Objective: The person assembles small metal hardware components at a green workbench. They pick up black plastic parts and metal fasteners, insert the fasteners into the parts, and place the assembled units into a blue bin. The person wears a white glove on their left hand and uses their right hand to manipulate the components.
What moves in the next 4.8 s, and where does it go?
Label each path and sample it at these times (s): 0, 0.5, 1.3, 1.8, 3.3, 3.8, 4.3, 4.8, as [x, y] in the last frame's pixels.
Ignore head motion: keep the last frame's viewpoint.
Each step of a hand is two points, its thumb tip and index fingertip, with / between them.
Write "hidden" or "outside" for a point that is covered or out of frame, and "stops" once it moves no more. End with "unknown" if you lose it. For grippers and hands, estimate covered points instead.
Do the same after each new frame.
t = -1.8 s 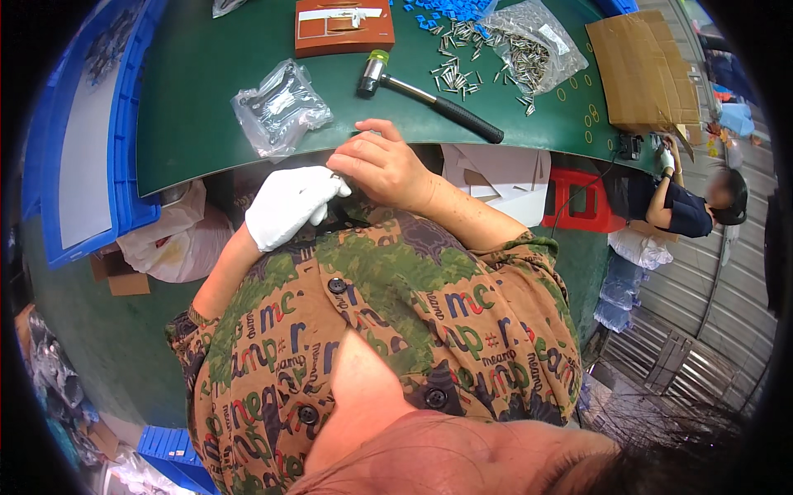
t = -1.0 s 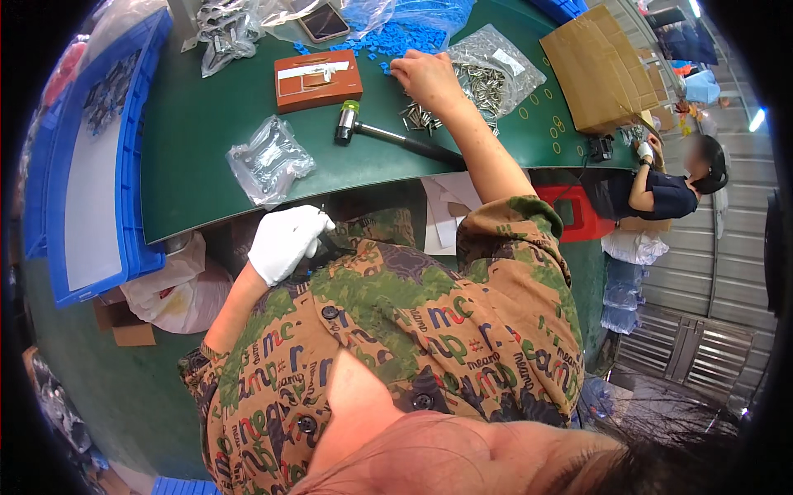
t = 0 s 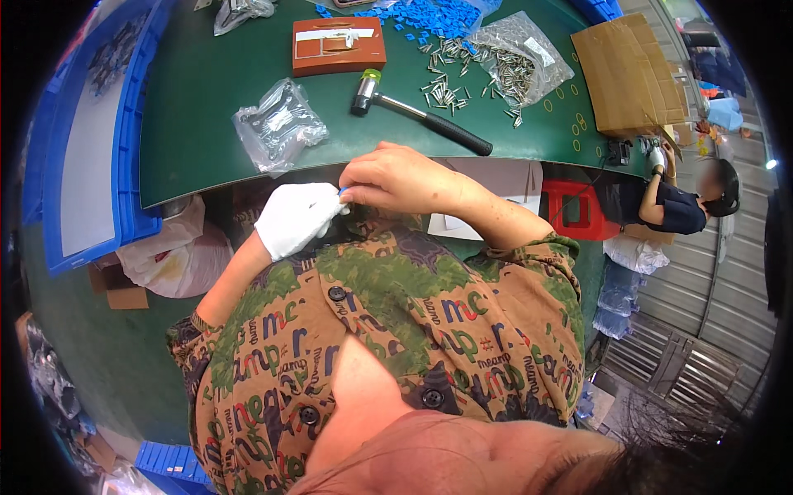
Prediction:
black X-shaped plate: [342, 226] [345, 230] [346, 236] [347, 236] [339, 175] [354, 180] [347, 193] [341, 203]
small blue plastic cap: [342, 193] [348, 189] [349, 199] [349, 205] [372, 160] [380, 172] [370, 191] [361, 209]
silver metal screw: hidden hidden hidden hidden hidden [349, 151] [338, 158] [329, 174]
left hand: [340, 198]/[335, 215] [345, 201]/[341, 217] [350, 213]/[338, 223] [353, 215]/[337, 228] [321, 162]/[336, 163] [343, 165]/[343, 168] [340, 169]/[337, 178] [332, 183]/[338, 185]
right hand: [347, 202]/[348, 191] [355, 192]/[358, 189] [359, 204]/[364, 200] [354, 212]/[372, 215] [426, 89]/[424, 85] [352, 141]/[350, 145] [338, 152]/[338, 144] [345, 171]/[327, 163]

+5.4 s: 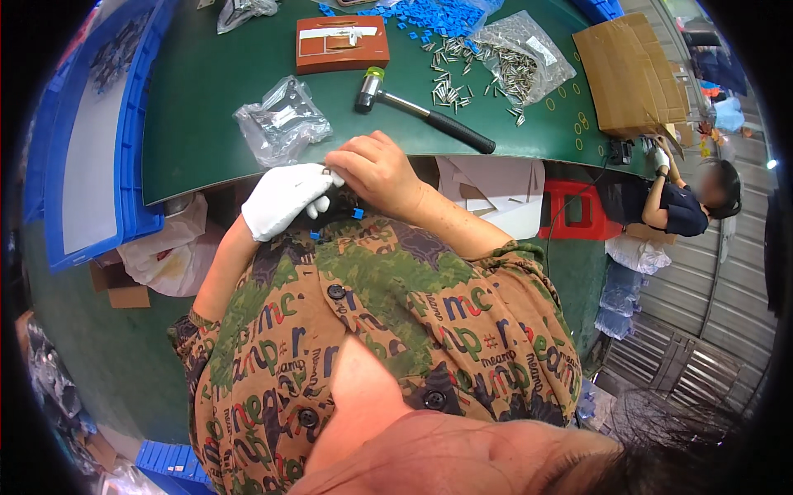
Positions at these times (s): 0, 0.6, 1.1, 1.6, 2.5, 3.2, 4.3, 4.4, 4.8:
black X-shaped plate: [337, 207] [338, 216] [339, 219] [340, 219] [342, 219] [346, 218] stops
small blue plastic cap: [357, 214] [359, 224] [360, 225] stops
silver metal screw: [327, 171] [329, 182] [334, 181] [337, 182] [340, 182] hidden hidden hidden [343, 190]
left hand: [327, 180]/[335, 186] [326, 191]/[334, 199] [333, 193]/[340, 203] [334, 195]/[342, 202] [338, 193]/[344, 202] [340, 193]/[335, 207] [339, 196]/[343, 205] stops
right hand: [336, 170]/[333, 162] [337, 182]/[335, 174] [404, 89]/[404, 78] [410, 38]/[406, 35] [397, 47]/[412, 52] [345, 192]/[360, 184] [347, 191]/[355, 189] [347, 196]/[357, 195] [351, 188]/[359, 187]

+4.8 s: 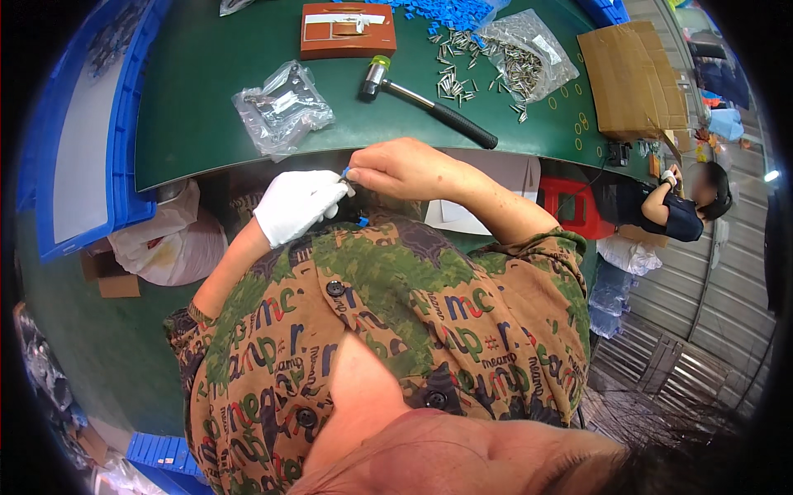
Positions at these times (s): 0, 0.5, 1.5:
right hand: [353, 178]/[361, 178] [351, 188]/[364, 188] [364, 133]/[372, 139]

